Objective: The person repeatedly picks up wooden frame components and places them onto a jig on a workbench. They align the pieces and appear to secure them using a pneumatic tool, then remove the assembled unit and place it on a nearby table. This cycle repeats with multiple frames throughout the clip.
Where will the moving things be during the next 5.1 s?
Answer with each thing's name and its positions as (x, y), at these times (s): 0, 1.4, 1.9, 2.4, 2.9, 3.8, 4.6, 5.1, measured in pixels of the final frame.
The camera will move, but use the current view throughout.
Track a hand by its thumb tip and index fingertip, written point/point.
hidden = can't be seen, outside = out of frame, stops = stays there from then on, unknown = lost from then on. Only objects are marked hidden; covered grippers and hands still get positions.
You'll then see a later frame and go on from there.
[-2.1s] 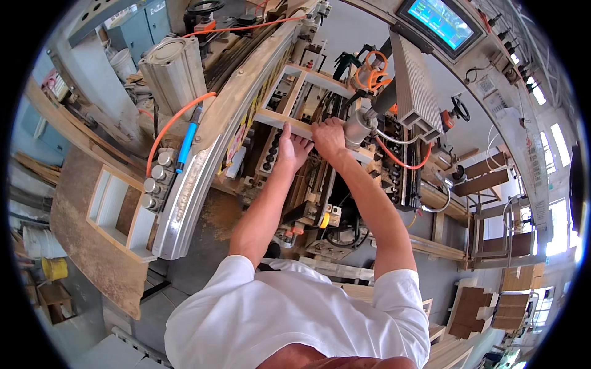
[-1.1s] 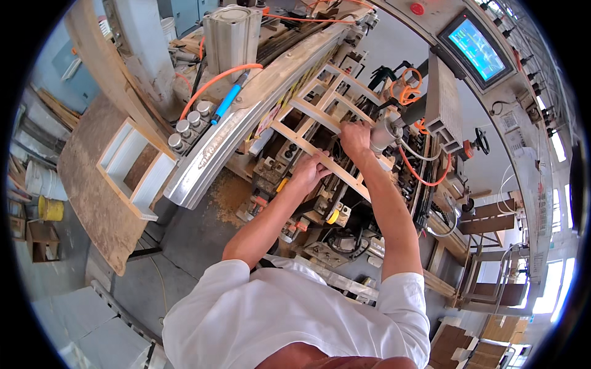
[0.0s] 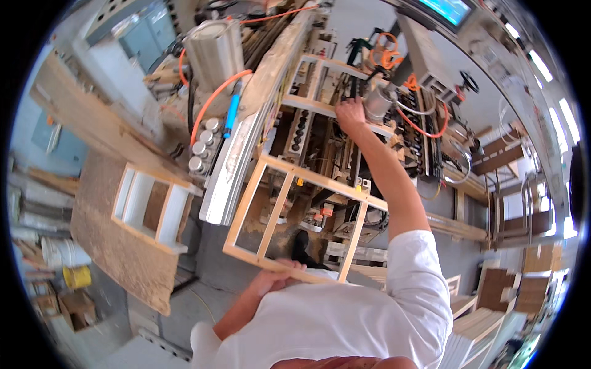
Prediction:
wooden frame with white edges: (301, 221) (244, 259) (161, 258) (143, 223) (153, 209) stops
wooden frame with white edges: (332, 92) (326, 93) (330, 88) (341, 102) stops
wooden frame with white edges: hidden hidden hidden hidden hidden outside (386, 299) (347, 209)
left hand: (288, 273)/(290, 267) (272, 273)/(271, 271) (189, 304)/(183, 294) (126, 249)/(124, 241) (145, 230)/(140, 231) (278, 274)/(277, 264) (342, 296)/(355, 288) (307, 216)/(319, 208)
right hand: (341, 116)/(342, 110) (342, 118)/(341, 104) (343, 113)/(345, 97) (303, 178)/(301, 168) (310, 271)/(315, 265) outside (366, 326)/(380, 318) (347, 255)/(355, 242)

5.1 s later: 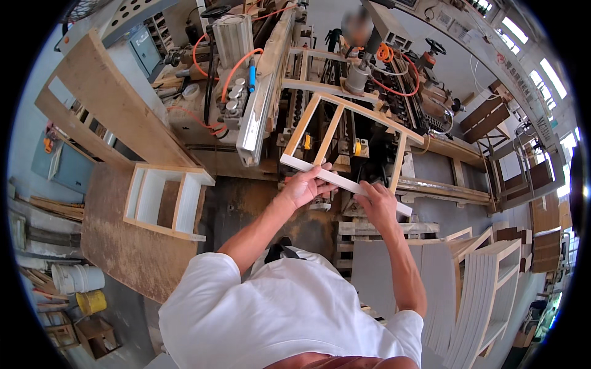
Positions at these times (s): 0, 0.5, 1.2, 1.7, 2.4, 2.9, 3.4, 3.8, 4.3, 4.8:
wooden frame with white edges: (323, 73) (323, 73) (323, 73) (323, 73) (323, 73) (323, 73) (318, 72) (322, 85) (324, 143) (300, 195)
wooden frame with white edges: (351, 150) (326, 121) (327, 115) (325, 112) (325, 108) (322, 69) stops
left hand: (317, 166)/(326, 160) (300, 143)/(308, 140) (297, 147)/(303, 141) (294, 150)/(299, 143) (298, 139)/(303, 134) (315, 136)/(321, 135) (308, 91)/(320, 99) (305, 104)/(315, 105) (315, 194)/(322, 189) (287, 236)/(288, 236)
right hand: (359, 197)/(364, 184) (341, 163)/(343, 150) (339, 165)/(340, 152) (336, 167)/(336, 153) (340, 154)/(340, 141) (338, 94)/(336, 92) (330, 92)/(330, 88) stops

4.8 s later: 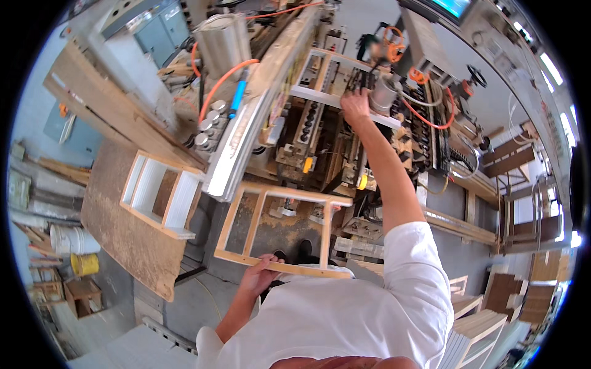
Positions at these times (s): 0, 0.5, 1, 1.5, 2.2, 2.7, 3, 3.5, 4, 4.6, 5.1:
wooden frame with white edges: (282, 231) (261, 257) (259, 247) (198, 254) (151, 200) (154, 194) (157, 192) stops
wooden frame with white edges: (340, 82) (343, 82) (333, 83) (333, 78) (350, 90) stops
wooden frame with white edges: hidden hidden hidden hidden hidden hidden hidden outside outside (432, 333) (363, 196)
left hand: (268, 260)/(270, 258) (257, 257)/(258, 259) (261, 255)/(264, 256) (232, 284)/(229, 279) (126, 219)/(131, 213) (175, 214)/(169, 212) (173, 208)/(167, 209) (288, 267)/(287, 254) (360, 331)/(368, 318) (400, 324)/(416, 317) (317, 208)/(330, 195)
right hand: (349, 107)/(347, 102) (346, 104)/(344, 101) (345, 103)/(341, 95) (347, 102)/(346, 91) (321, 124)/(328, 112) (315, 240)/(318, 232) (332, 274)/(337, 267) outside outside outside (357, 250)/(366, 239)

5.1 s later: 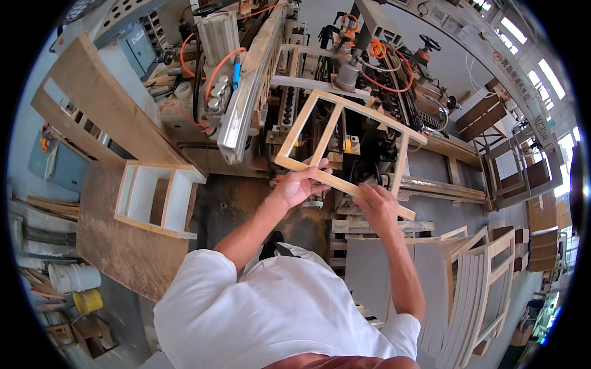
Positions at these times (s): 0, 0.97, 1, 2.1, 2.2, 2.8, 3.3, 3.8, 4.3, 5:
wooden frame with white edges: (316, 69) (316, 69) (316, 69) (311, 69) (312, 69) (321, 115) (290, 188) (262, 237) (272, 213) (265, 223)
wooden frame with white edges: (351, 150) (315, 115) (315, 115) (309, 67) (310, 66) (306, 67) stops
left hand: (314, 168)/(322, 157) (283, 137)/(290, 130) (283, 136)/(290, 129) (299, 86)/(309, 93) (293, 83)/(306, 86) (314, 156)/(322, 154) (285, 233)/(293, 230) (261, 240)/(263, 242) (271, 225)/(272, 226) (275, 235)/(274, 235)
right hand: (358, 200)/(364, 187) (327, 156)/(329, 144) (327, 154)/(328, 143) (325, 87)/(324, 85) (326, 88)/(325, 86) (324, 89)/(325, 88) (325, 89)/(324, 86) (322, 88)/(321, 87) (322, 85)/(320, 84) (322, 85)/(316, 79)

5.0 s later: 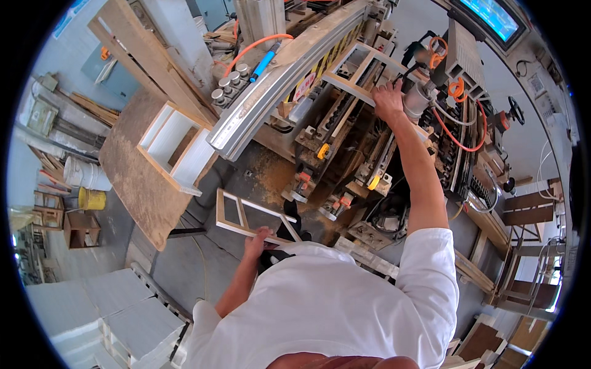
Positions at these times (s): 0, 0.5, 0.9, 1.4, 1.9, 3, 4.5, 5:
wooden frame with white edges: (256, 219) (230, 202) (162, 200) (172, 150) (174, 145) stops
wooden frame with white edges: outside outside outside outside outside outside (360, 139) (358, 138)
left hand: (267, 231)/(268, 229) (245, 241)/(243, 232) (150, 232)/(148, 223) (141, 163)/(147, 161) (185, 162)/(177, 157) (308, 290)/(316, 279) (310, 149)/(321, 150) (311, 152)/(323, 148)
right hand: (382, 103)/(378, 94) (382, 103)/(380, 92) (384, 99)/(386, 89) (324, 145)/(330, 137) (306, 243)/(313, 239) outside (346, 193)/(354, 182) (350, 189)/(357, 177)

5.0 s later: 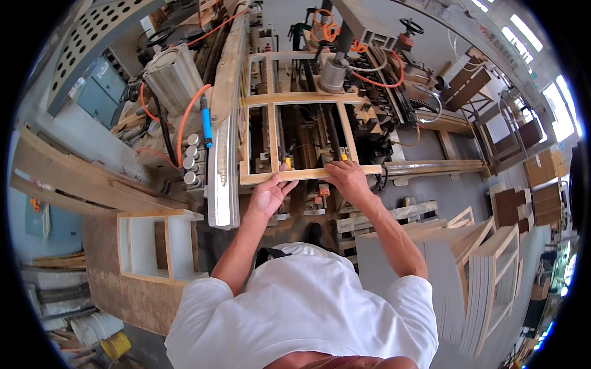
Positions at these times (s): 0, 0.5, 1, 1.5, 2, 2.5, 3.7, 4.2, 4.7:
wooden frame with white edges: (291, 75) (291, 75) (291, 75) (291, 75) (289, 80) (295, 107) (307, 209) (285, 250) (272, 261)
wooden frame with white edges: (301, 136) (299, 135) (297, 101) (287, 76) (286, 75) (285, 78) (289, 77) (288, 77) (281, 80)
left hand: (277, 174)/(284, 164) (275, 174)/(282, 164) (269, 136)/(275, 133) (294, 160)/(297, 155) (276, 101)/(292, 101) (296, 124)/(304, 122) (308, 261)/(311, 252) (273, 258)/(276, 257) (286, 257)/(288, 256)
right hand: (330, 180)/(328, 167) (329, 181)/(326, 169) (320, 134)/(318, 126) (306, 96)/(302, 94) (304, 98)/(302, 94) (304, 96)/(301, 93) (303, 97)/(301, 93) (302, 97)/(300, 90) (305, 95)/(301, 88)

